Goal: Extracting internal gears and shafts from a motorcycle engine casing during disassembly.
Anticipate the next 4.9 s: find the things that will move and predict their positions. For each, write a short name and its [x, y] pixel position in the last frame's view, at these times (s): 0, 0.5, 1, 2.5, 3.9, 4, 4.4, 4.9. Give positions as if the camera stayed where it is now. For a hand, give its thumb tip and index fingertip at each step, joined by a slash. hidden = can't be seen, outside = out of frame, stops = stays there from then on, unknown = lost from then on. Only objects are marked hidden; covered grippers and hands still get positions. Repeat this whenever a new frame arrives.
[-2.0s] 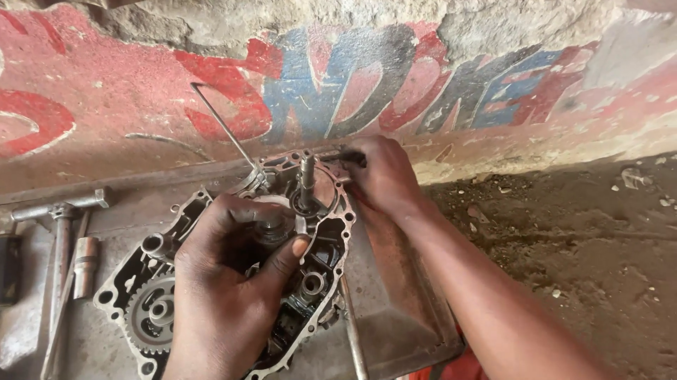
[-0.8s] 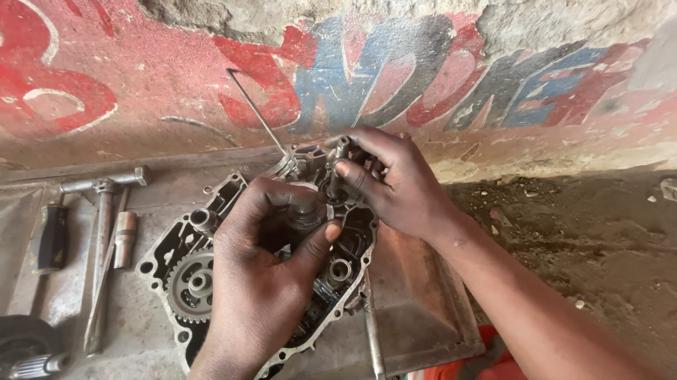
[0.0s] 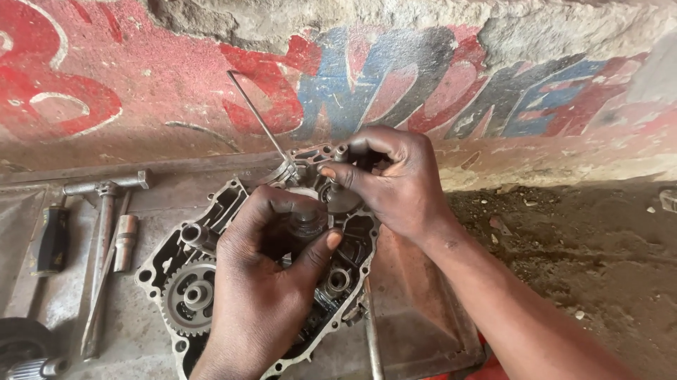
grooved gear shift drum: [307, 224] [315, 227] [199, 199] [221, 207] stops
balancer shaft with counterweight: [340, 188] [342, 181] [336, 184] [353, 158] [404, 220] [408, 219] [418, 224] [419, 236]
left hand: [341, 234]/[317, 222] [351, 251]/[317, 225] [174, 164]/[103, 151] [224, 186]/[181, 164] [227, 189]/[171, 173] [225, 188]/[174, 169] [229, 189]/[171, 175] [228, 187]/[177, 167]
right hand: [322, 172]/[334, 163] [320, 162]/[341, 164] [338, 173]/[326, 154] [370, 117]/[369, 123] [371, 195]/[377, 188] [381, 197]/[384, 174] [395, 220]/[388, 207] [404, 238]/[393, 233]

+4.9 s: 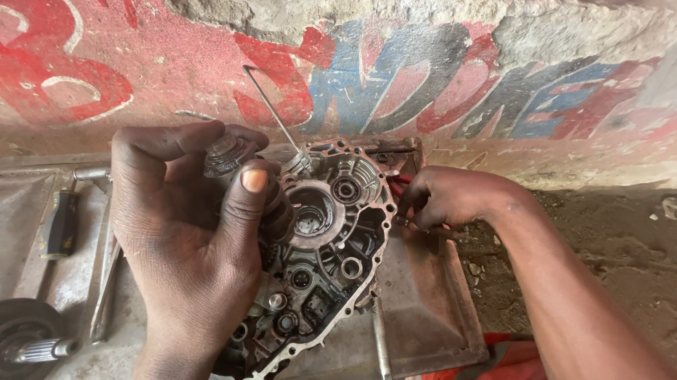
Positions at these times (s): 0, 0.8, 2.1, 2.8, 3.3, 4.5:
grooved gear shift drum: [248, 188] [244, 185] [153, 214] [179, 242] [236, 250] [258, 191]
small single shift fork: hidden hidden [314, 182] [312, 230] [310, 236] hidden
left hand: [256, 167]/[206, 146] [252, 165]/[201, 147] [88, 138]/[127, 129] [154, 186]/[167, 151] [221, 180]/[254, 184] [293, 176]/[270, 148]
right hand: [413, 232]/[403, 227] [408, 198]/[397, 194] [308, 179]/[310, 177] [332, 228]/[325, 236] [333, 231]/[323, 242] [268, 302]/[283, 124]

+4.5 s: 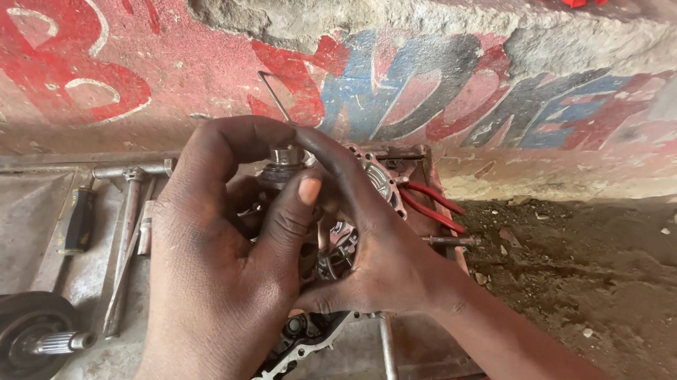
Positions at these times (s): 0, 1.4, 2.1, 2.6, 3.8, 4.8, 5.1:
grooved gear shift drum: [284, 190] [372, 156] [359, 172] [353, 176] [351, 150] stops
rod with two shift forks: [281, 293] [281, 293] [281, 293] [281, 293] [290, 297] [318, 190] [316, 183]
left hand: [314, 177]/[292, 150] [228, 141]/[230, 89] [213, 136]/[262, 134] [212, 157]/[243, 152] [231, 167]/[273, 183] [336, 213]/[319, 165] [326, 208]/[313, 156]
right hand: [284, 300]/[303, 128] [341, 201]/[389, 106] [342, 219]/[353, 129] [329, 215]/[353, 117] [292, 322]/[284, 305] [370, 146]/[352, 151] [375, 148]/[342, 173]

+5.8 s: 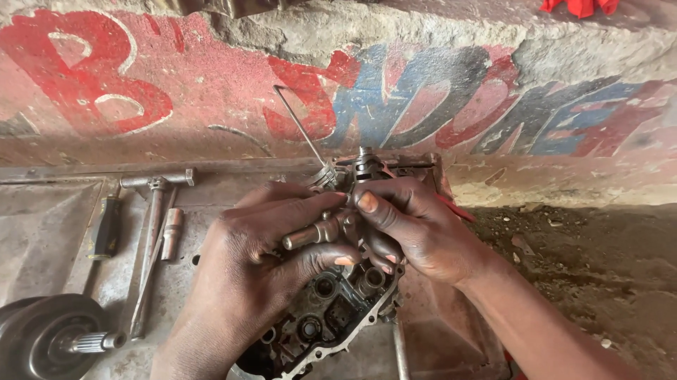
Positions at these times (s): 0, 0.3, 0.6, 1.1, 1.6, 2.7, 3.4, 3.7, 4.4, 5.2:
rod with two shift forks: [330, 229] [334, 230] [328, 207] [376, 207] [366, 213] [384, 213] [376, 211] [371, 209] [372, 214] [414, 174]
left hand: [347, 258]/[353, 204] [358, 252]/[357, 202] [351, 218]/[342, 190] [360, 204]/[345, 264] [354, 221]/[364, 199] [375, 220]/[389, 221] [364, 220]/[376, 208] [351, 217]/[364, 198] [346, 212]/[367, 201] [319, 197]/[319, 155]
right hand: [359, 203]/[356, 232] [364, 193]/[352, 220] [389, 183]/[354, 207] [379, 172]/[372, 187] [398, 150]/[368, 183] [409, 164]/[374, 195] [409, 164]/[379, 164] [376, 207]/[361, 186] [379, 198]/[358, 184] [409, 162]/[412, 135]

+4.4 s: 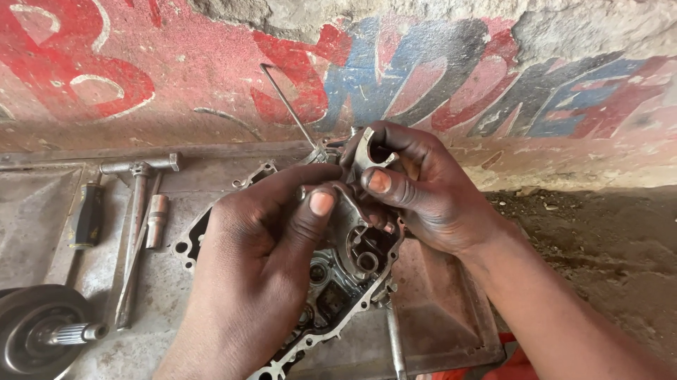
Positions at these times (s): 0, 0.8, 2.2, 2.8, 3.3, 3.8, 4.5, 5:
rod with two shift forks: [354, 190] [406, 150] [325, 198] [306, 200] stops
short steel pin: hidden hidden hidden [318, 262] [321, 188] [325, 196] hidden hidden
left hand: [332, 191]/[356, 180] [298, 174]/[301, 128] [236, 158]/[251, 155] [238, 157]/[255, 157] [275, 207]/[291, 190] [275, 207]/[280, 212] [193, 176]/[262, 185] [226, 201]/[259, 196]
right hand: [368, 177]/[346, 163] [402, 140]/[405, 112] [325, 188]/[327, 179] [326, 267]/[322, 257] [326, 187]/[333, 185] [324, 198]/[324, 182] [271, 240]/[252, 181] [242, 226]/[231, 188]

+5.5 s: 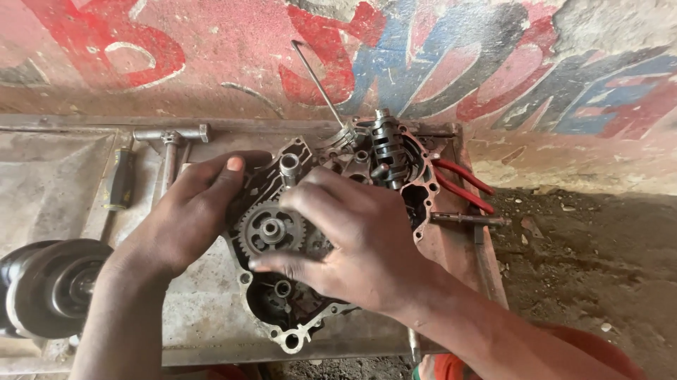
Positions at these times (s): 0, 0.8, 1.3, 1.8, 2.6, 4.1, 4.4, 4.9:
large toothed gear: [272, 231] [270, 231] [269, 226] [302, 200] [242, 137] [258, 146] stops
left hand: [245, 161]/[277, 163] [240, 145]/[273, 158] [240, 139]/[280, 157] [292, 208]/[328, 199] [252, 135]/[251, 133] [264, 141]/[258, 158] [265, 143]/[255, 164] [265, 143]/[264, 149]
right hand: [248, 271]/[287, 211] [248, 273]/[269, 194] [244, 272]/[262, 177] [275, 262]/[284, 142] [264, 250]/[255, 217] [283, 184]/[282, 148] [284, 183]/[283, 150] [280, 174]/[279, 145]

